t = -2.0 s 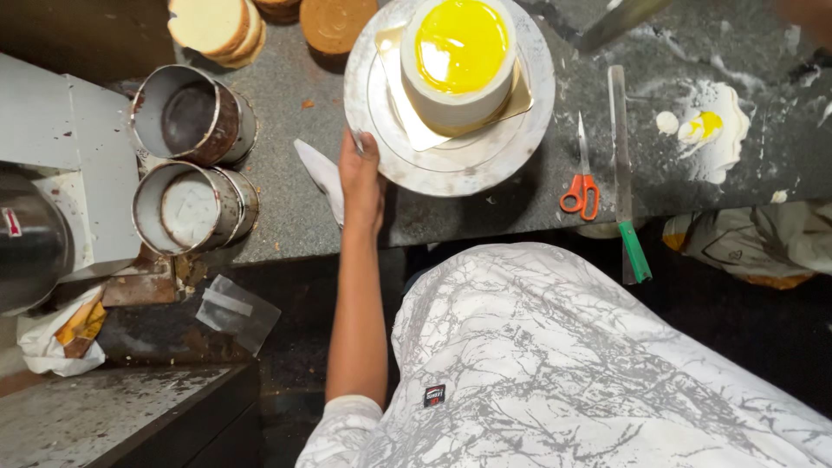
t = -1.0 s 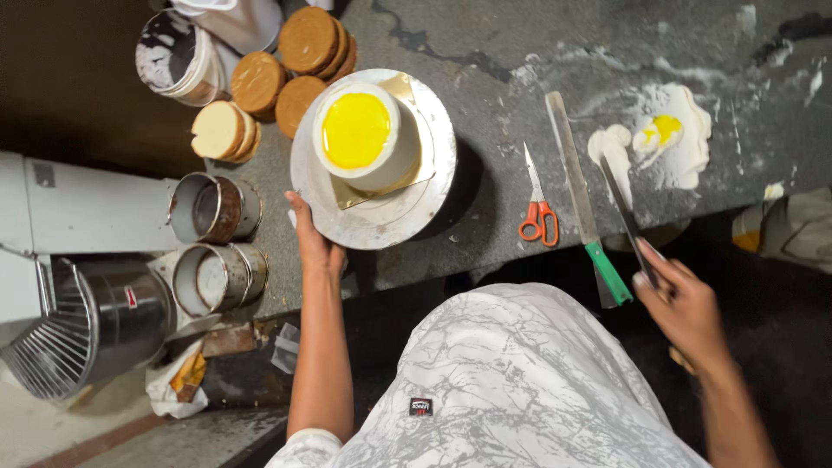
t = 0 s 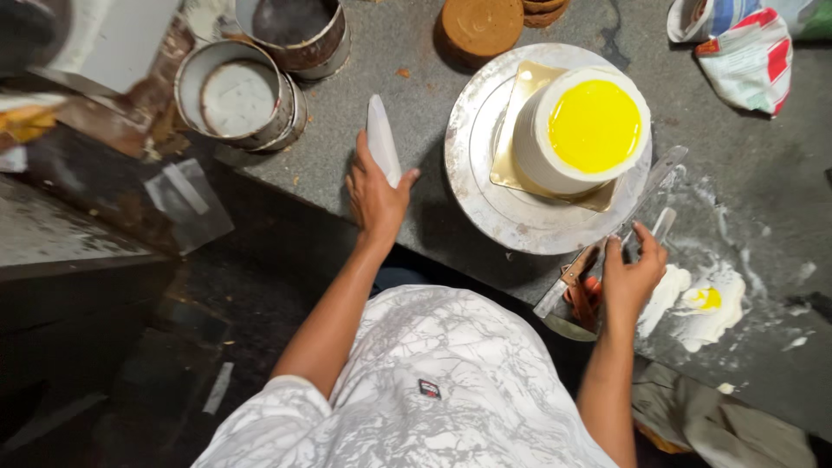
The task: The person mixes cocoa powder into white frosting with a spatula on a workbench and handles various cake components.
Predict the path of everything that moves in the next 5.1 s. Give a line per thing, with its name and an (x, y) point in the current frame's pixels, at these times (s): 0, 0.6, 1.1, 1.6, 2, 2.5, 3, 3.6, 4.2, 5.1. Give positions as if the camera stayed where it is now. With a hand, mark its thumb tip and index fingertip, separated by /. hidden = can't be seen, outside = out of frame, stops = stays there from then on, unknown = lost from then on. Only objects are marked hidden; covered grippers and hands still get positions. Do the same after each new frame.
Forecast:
white cake with yellow top on gold board: (578, 133) (578, 133) (578, 133) (578, 133) (578, 133) (578, 133) (578, 133) (578, 133) (578, 133) (509, 130)
round metal cake turntable: (547, 148) (547, 148) (547, 148) (547, 148) (547, 148) (547, 148) (547, 148) (547, 148) (547, 148) (515, 169)
white piping bag: (383, 143) (357, 204) (461, 222) (450, 219) (427, 218) (498, 273) (541, 310) (609, 387) (682, 349) (646, 405)
long serrated knife with wooden handle: (614, 234) (614, 258) stops
left hand: (417, 177)/(358, 134) (365, 246)/(350, 113) (407, 355)/(430, 208) (462, 302)/(439, 211) (415, 210)/(465, 215) (506, 345)/(526, 272) (521, 363)/(551, 305) (535, 413)/(567, 367) (586, 354)/(600, 313) (447, 246)/(457, 289)
right hand: (612, 243)/(635, 227) (446, 272)/(482, 228) (434, 280)/(505, 176) (420, 290)/(506, 187) (375, 274)/(414, 191) (474, 262)/(484, 224) (601, 286)/(569, 292) outside/(655, 434) outside/(787, 417) outside/(710, 467)

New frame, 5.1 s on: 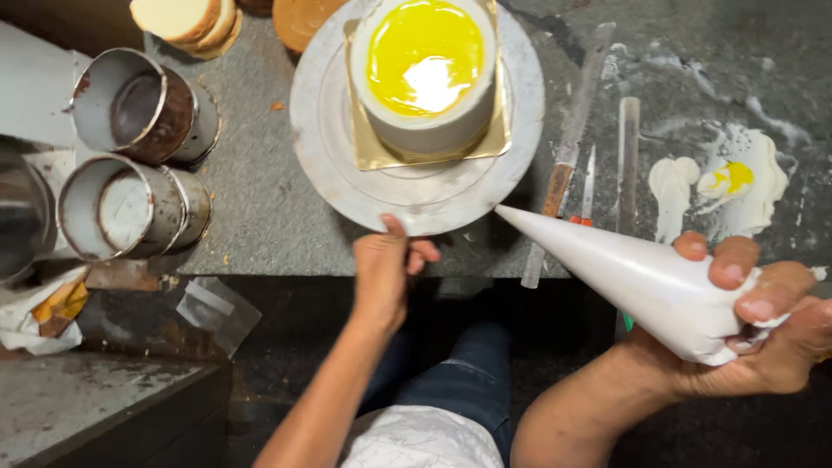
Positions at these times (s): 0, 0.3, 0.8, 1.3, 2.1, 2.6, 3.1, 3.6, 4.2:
white cake with yellow top on gold board: (425, 75) (425, 84) (391, 106) (420, 110) (430, 111) (429, 111) (413, 110) (397, 100) (412, 78)
round metal cake turntable: (416, 107) (412, 90) (412, 91) (447, 97) (434, 98) (435, 101) (437, 106) (432, 114) (430, 115)
white piping bag: (650, 286) (637, 289) (605, 287) (586, 284) (560, 277) (544, 272) (559, 271) (546, 241) (559, 207)
left hand: (389, 212)/(426, 251) (296, 173)/(354, 203) (347, 191)/(389, 210) (334, 171)/(361, 190) (382, 209)/(398, 227) (373, 210)/(390, 226) (289, 198)/(350, 183) (238, 204)/(297, 170) (264, 196)/(319, 165)
right hand: (822, 352)/(751, 329) (782, 351)/(735, 326) (703, 326)/(689, 307) (640, 309)/(661, 292) (647, 316)/(644, 324) (679, 320)/(641, 332) (679, 324)/(654, 338) (690, 285)/(653, 302) (674, 224)/(664, 251)

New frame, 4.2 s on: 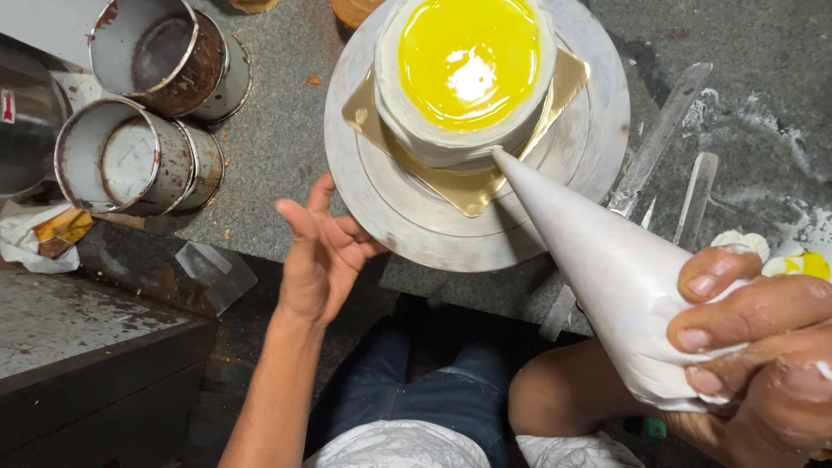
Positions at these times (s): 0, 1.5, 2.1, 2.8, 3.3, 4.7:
white cake with yellow top on gold board: (464, 78) (439, 120) (458, 105) (458, 105) (458, 105) (483, 140)
round metal cake turntable: (476, 120) (441, 119) (443, 102) (443, 102) (443, 102) (461, 148)
white piping bag: (618, 283) (650, 313) (670, 378) outside (801, 404) (558, 238)
left hand: (272, 204)/(342, 162) (237, 174)/(301, 137) (499, 385)/(475, 280) (670, 271)/(642, 260) (681, 282)/(652, 252) (316, 173)/(396, 173)
right hand: (772, 355)/(747, 380) (814, 395)/(801, 410) outside outside outside (652, 229)/(652, 225)

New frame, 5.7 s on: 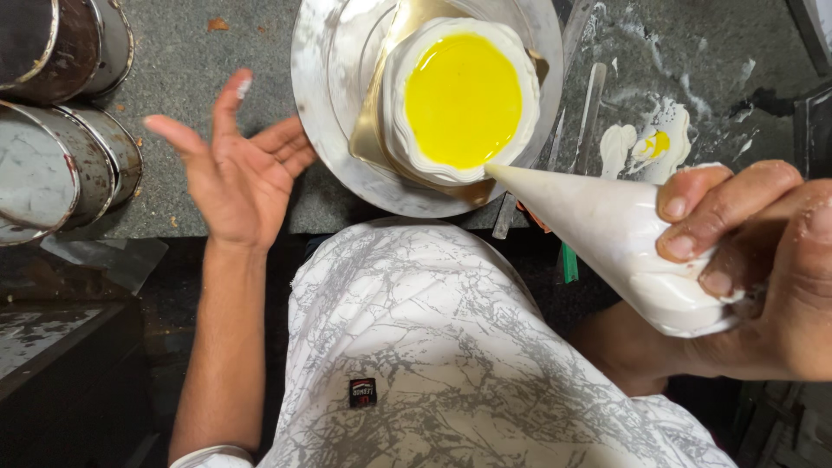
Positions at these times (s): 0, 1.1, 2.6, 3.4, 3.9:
white cake with yellow top on gold board: (459, 104) (432, 101) (445, 66) (439, 53) (449, 72)
round metal cake turntable: (426, 86) (441, 104) (435, 95) stops
white piping bag: (624, 244) (621, 218) (539, 257) (530, 256) (590, 306)
left hand: (132, 134)/(241, 74) (181, 141)/(261, 82) (372, 166)/(341, 128) (299, 32)/outside (179, 32)/outside
right hand: (780, 245)/(773, 219) (774, 206)/(737, 197) (497, 203)/(508, 147) (501, 196)/(517, 131) (603, 250)/(628, 198)

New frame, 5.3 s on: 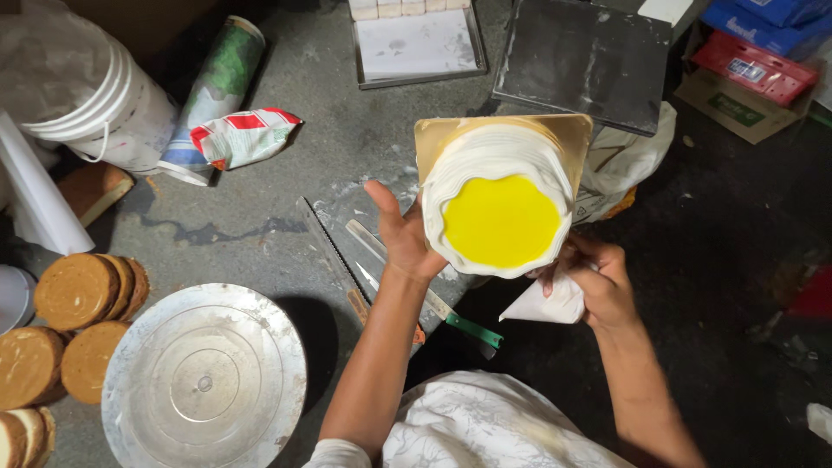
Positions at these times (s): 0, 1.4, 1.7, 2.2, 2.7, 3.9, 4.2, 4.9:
white cake with yellow top on gold board: (501, 202) (541, 146) (543, 149) (545, 159) (503, 35) (491, 67) stops
white piping bag: (546, 302) (608, 329) (607, 335) (564, 282) (581, 313) (577, 271) (537, 317) (173, 430)
left hand: (366, 194)/(462, 166) (494, 128)/(488, 138) (497, 139)/(480, 129) (501, 145)/(473, 133) (452, 29)/(429, 30) (364, 153)/(407, 189) (343, 187)/(369, 205) outside/(172, 418)
right hand: (561, 266)/(544, 242) (635, 261)/(619, 261) (632, 267)/(616, 268) (573, 220)/(569, 209) (597, 268)/(591, 252) (558, 223)/(549, 207) (514, 272)/(508, 252) (291, 401)/(283, 359)

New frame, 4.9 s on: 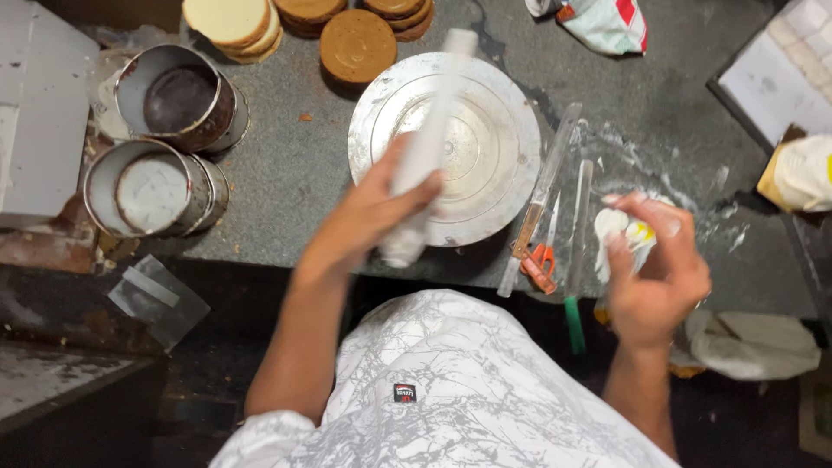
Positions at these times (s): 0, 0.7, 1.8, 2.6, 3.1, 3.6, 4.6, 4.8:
white piping bag: (424, 156) (327, 204) (327, 204) (327, 204) (327, 204) (327, 204) (327, 204) hidden
palette knife with green handle: (577, 256) (591, 231) (673, 282) (602, 292) (749, 287) (722, 270) (255, 264) (84, 300)
left hand: (443, 180)/(437, 147) (314, 169)/(269, 161) (432, 124)/(400, 113) (434, 127)/(406, 114) (420, 137)/(393, 123) (428, 142)/(404, 126) outside outside
right hand: (609, 234)/(634, 201) (570, 261)/(589, 243) (672, 316)/(693, 296) (618, 318)/(622, 292) (742, 342)/(772, 315) (718, 332)/(750, 300) (329, 273)/(296, 251) (186, 293)/(117, 278)

